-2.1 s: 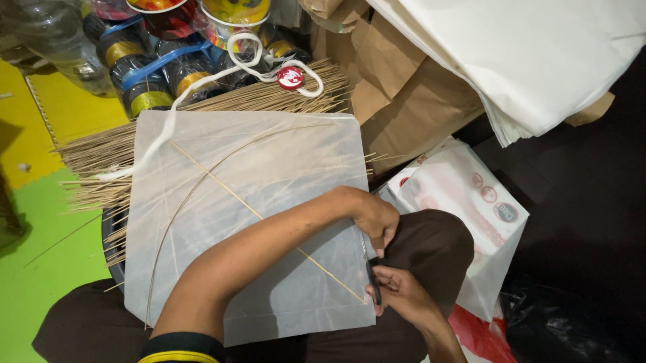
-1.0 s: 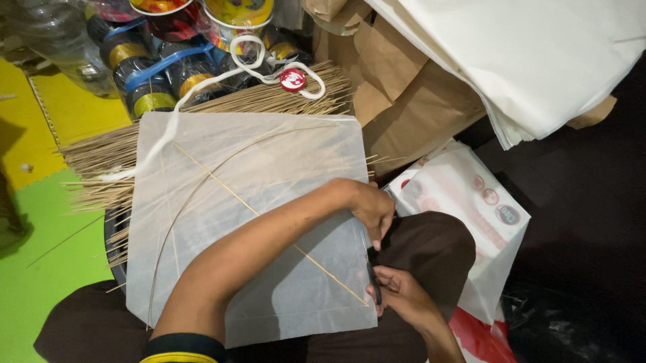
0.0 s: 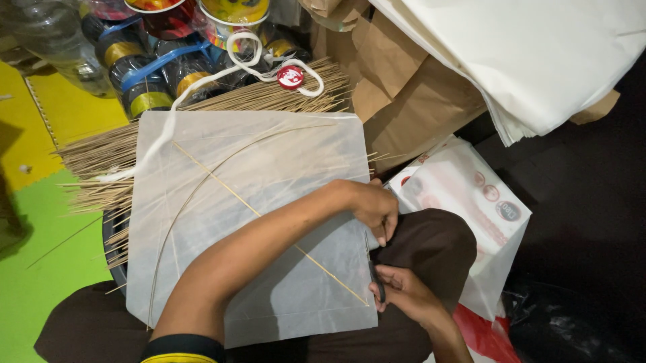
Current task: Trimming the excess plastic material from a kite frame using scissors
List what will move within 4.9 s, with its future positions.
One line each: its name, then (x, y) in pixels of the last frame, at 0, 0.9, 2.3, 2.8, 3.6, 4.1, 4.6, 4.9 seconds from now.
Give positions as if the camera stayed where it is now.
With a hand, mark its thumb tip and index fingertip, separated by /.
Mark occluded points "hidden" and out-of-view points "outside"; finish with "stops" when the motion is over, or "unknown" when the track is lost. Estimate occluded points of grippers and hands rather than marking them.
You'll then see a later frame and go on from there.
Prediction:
left hand: (379, 245)/(385, 241) (374, 248)/(386, 251) (385, 236)/(390, 237) (365, 190)/(375, 180) (319, 125)/(314, 118) (320, 130)/(311, 117) (386, 224)/(387, 223) (388, 251)/(381, 238)

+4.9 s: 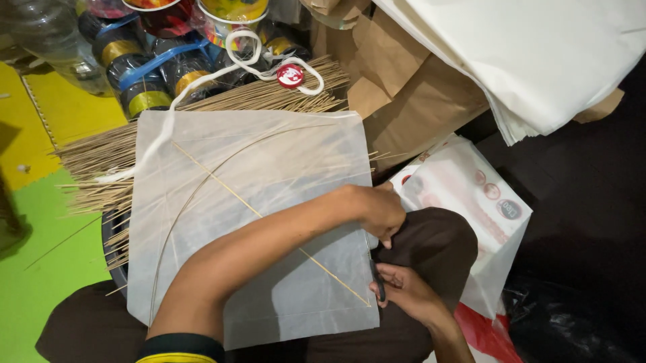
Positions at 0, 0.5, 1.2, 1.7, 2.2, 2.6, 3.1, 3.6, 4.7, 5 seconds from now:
right hand: (368, 287)/(372, 287) (368, 289)/(379, 293) (368, 286)/(377, 291) (368, 284)/(378, 289) (367, 282)/(376, 288) (367, 280)/(380, 283) (369, 280)/(382, 286) (369, 277)/(380, 284) (369, 277)/(386, 280) (370, 274)/(382, 277)

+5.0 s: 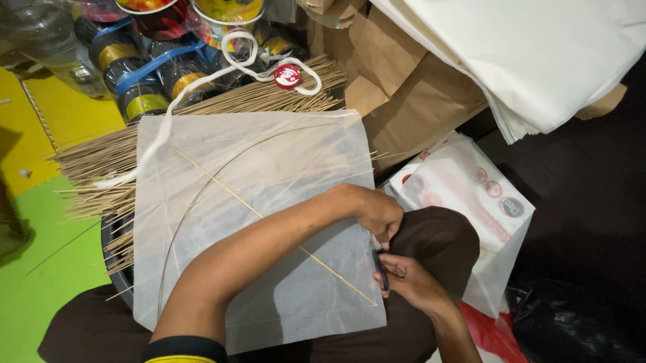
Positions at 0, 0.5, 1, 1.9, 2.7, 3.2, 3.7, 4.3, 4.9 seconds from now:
black-handled scissors: (380, 266) (380, 264) (380, 263) (381, 261) (380, 257) (379, 254) (378, 252) (376, 250) (375, 247)
left hand: (385, 250)/(380, 243) (385, 249)/(381, 242) (389, 249)/(383, 240) (383, 239)/(380, 231) (382, 237)/(380, 229) (383, 236)/(381, 229) (384, 236)/(380, 230) (380, 230)/(380, 217) (374, 218)/(386, 220)
right hand: (372, 275)/(384, 277) (371, 274)/(384, 277) (371, 272)/(389, 276) (373, 272)/(386, 274) (371, 267)/(380, 269) (372, 266)/(377, 263) (370, 263)/(372, 262) stops

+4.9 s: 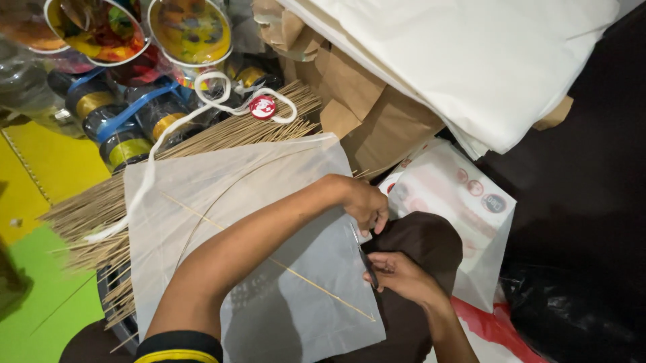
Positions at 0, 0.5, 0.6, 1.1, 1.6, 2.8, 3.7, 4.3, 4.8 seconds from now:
black-handled scissors: (366, 262) (367, 259) (366, 259) (365, 254) (365, 252) (363, 248) (363, 242) stops
left hand: (362, 234)/(375, 233) (364, 231)/(377, 231) (364, 232)/(375, 230) (363, 230)/(378, 228) (364, 229)/(377, 226) (366, 230)/(378, 225) (366, 216)/(362, 213) stops
right hand: (360, 276)/(362, 276) (360, 274)/(361, 273) (359, 273)/(364, 273) (361, 269)/(357, 264) (359, 266)/(355, 262) (358, 262)/(356, 257) (359, 261)/(359, 243) stops

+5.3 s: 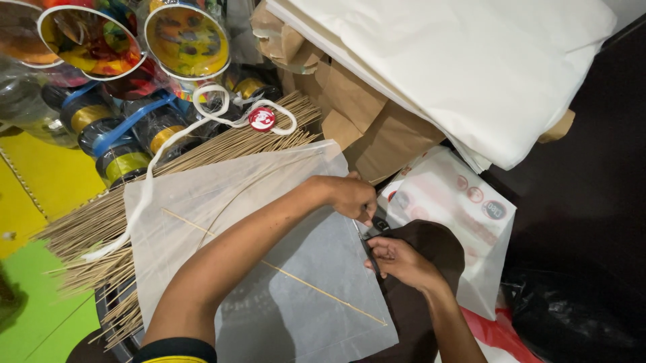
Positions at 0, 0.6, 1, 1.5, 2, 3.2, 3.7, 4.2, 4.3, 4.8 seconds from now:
translucent plastic kite with bamboo frame: (254, 266) (254, 265) (254, 264) (255, 265) (254, 266) (261, 277) (257, 278) stops
left hand: (370, 226)/(366, 223) (370, 227)/(367, 223) (370, 226)/(366, 222) (367, 201)/(371, 189) (362, 200)/(370, 195) (281, 175)/(278, 154) (275, 179)/(272, 169) (271, 173)/(271, 167) (269, 172)/(267, 165) (357, 221)/(358, 208)

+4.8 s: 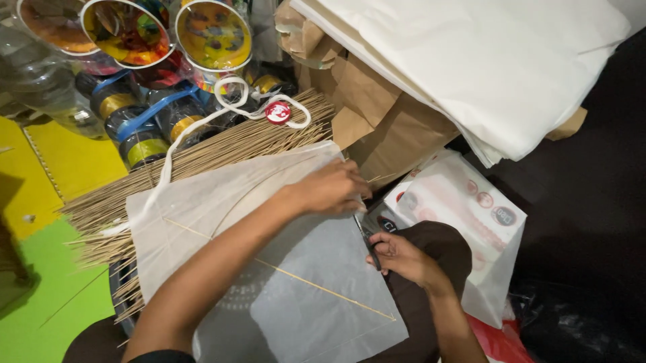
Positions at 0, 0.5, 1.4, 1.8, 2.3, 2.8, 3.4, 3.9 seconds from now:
left hand: (365, 212)/(366, 200) (368, 219)/(383, 202) (371, 219)/(389, 204) (370, 219)/(389, 205) (371, 219)/(389, 206) (371, 219)/(389, 205) (372, 217)/(388, 203) (317, 164)/(318, 145)
right hand: (370, 261)/(367, 245) (366, 263)/(365, 247) (365, 257)/(364, 244) (366, 256)/(364, 243) (366, 254)/(363, 244) (369, 253)/(365, 242) (369, 248)/(367, 238) (370, 248)/(369, 236)

